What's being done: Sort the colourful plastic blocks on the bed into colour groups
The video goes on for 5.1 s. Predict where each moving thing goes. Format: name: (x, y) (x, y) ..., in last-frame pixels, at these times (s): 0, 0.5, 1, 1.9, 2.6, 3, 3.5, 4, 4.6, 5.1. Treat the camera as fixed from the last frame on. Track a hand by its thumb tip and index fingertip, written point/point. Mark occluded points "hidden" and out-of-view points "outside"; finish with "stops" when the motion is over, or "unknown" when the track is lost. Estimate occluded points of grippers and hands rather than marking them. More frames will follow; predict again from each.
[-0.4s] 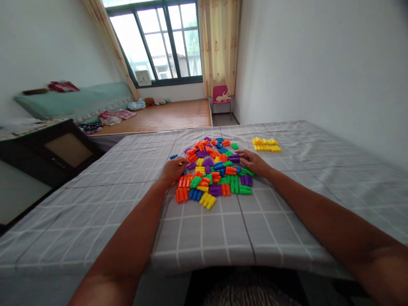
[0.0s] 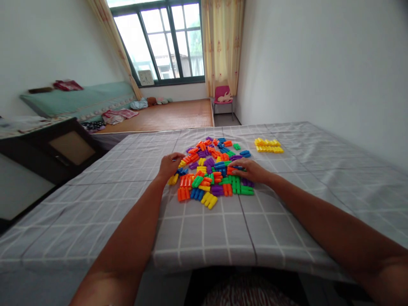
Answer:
orange plastic block: hidden hidden hidden (220, 162) (265, 157) (264, 156) hidden hidden (264, 159) (264, 159)
orange plastic block: (187, 181) (187, 181) (187, 181) (187, 181) (187, 181) (187, 181) (186, 181) (183, 162) (207, 165) (200, 166)
left hand: (181, 159)/(185, 158) (188, 162)/(193, 158) (188, 156)/(190, 153) (213, 168)/(219, 158) (195, 158)/(196, 154) (187, 158)/(188, 157) (183, 188)/(192, 175) (182, 165)/(184, 157) (204, 165)/(207, 160) (169, 162)/(175, 160)
right hand: (233, 174)/(228, 169) (236, 169)/(226, 167) (236, 170)/(227, 170) (227, 164)/(223, 155) (263, 155)/(269, 156) (262, 159)/(262, 155) (253, 155)/(251, 150) (249, 160)/(244, 157) (228, 172)/(222, 165) (229, 157)/(225, 153)

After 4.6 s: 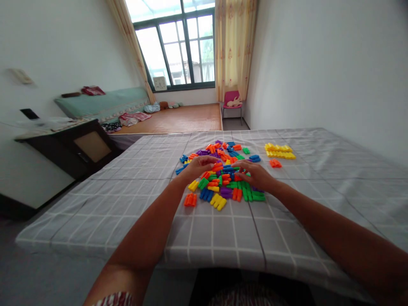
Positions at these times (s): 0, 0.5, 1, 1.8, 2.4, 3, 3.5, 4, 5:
orange plastic block: (237, 148) (237, 150) (274, 146) (288, 156) (276, 159) (278, 160) (277, 159) (276, 159) hidden
left hand: (215, 166)/(217, 162) (180, 163)/(185, 160) stops
right hand: (238, 174)/(232, 168) (239, 160)/(235, 156) (274, 145)/(278, 145) (285, 161)/(283, 155) (275, 164)/(272, 157) (276, 168)/(272, 157) (279, 163)/(274, 158) (274, 165)/(274, 158) (227, 150)/(223, 149)

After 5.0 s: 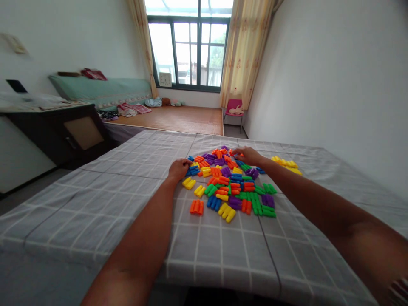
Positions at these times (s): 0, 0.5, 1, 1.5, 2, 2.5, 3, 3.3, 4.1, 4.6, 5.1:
orange plastic block: (234, 153) (224, 153) (292, 162) (294, 175) (288, 176) (290, 176) (292, 180) stops
orange plastic block: hidden hidden hidden hidden hidden (232, 152) (232, 152) (230, 153) (231, 155) (302, 170) (299, 181)
right hand: (236, 158)/(231, 155) (223, 154)/(222, 150) (292, 165)/(288, 159) (293, 182)/(289, 175) (282, 181)/(277, 171) (287, 182)/(280, 171) (271, 165)/(267, 162) (230, 154)/(225, 152) (233, 159)/(230, 155) (300, 174)/(299, 170) (305, 186)/(299, 177)

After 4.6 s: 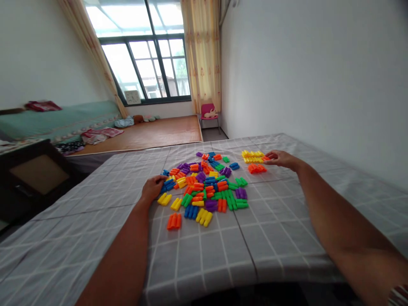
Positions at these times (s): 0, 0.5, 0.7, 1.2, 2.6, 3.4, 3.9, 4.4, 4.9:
orange plastic block: (266, 158) (268, 168) (268, 167) (267, 165) (270, 169) stops
orange plastic block: hidden (206, 157) (206, 157) (206, 157) (207, 159) (272, 155) (263, 164) (261, 164) (260, 166)
right hand: (264, 162)/(265, 158) (272, 171)/(268, 164) (271, 171)/(268, 166) (262, 171)/(257, 163) (206, 161)/(202, 158) (274, 161)/(270, 152) (266, 170)/(258, 162) (266, 169)/(259, 161) (260, 160)/(256, 155)

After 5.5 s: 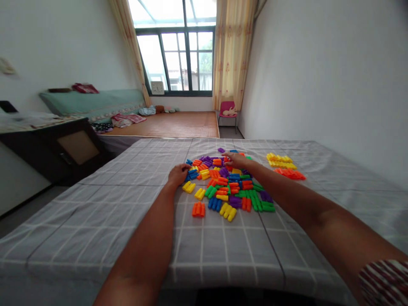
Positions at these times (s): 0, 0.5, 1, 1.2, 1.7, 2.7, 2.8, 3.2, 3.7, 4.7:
orange plastic block: (217, 162) (217, 162) (228, 155) (258, 153) (303, 167) (297, 171) (297, 171) hidden hidden hidden
right hand: (227, 164)/(222, 158) (227, 159)/(221, 155) (229, 160)/(224, 153) (257, 157)/(254, 150) (304, 171)/(298, 163) (297, 157)/(293, 157) (288, 157)/(285, 156) (241, 162)/(234, 158) (234, 162)/(231, 156) (225, 164)/(222, 162)

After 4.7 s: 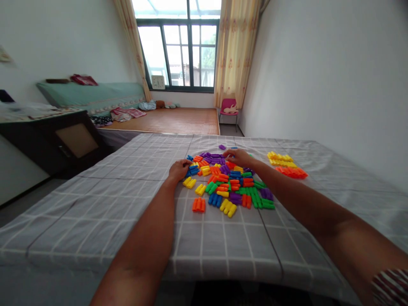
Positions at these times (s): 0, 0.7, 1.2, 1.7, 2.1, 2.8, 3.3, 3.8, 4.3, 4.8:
orange plastic block: (223, 178) (223, 178) (226, 170) (223, 173) (263, 148) (298, 171) stops
orange plastic block: hidden hidden hidden (237, 185) (237, 185) (236, 183) (279, 154) (309, 173) stops
right hand: (226, 161)/(223, 159) (227, 164)/(225, 163) (224, 168)/(219, 166) (230, 173)/(222, 170) (266, 151)/(262, 146) (241, 187)/(233, 185) (282, 153)/(276, 154) (311, 170)/(306, 170) (310, 180)/(304, 172) (307, 171)/(304, 170)

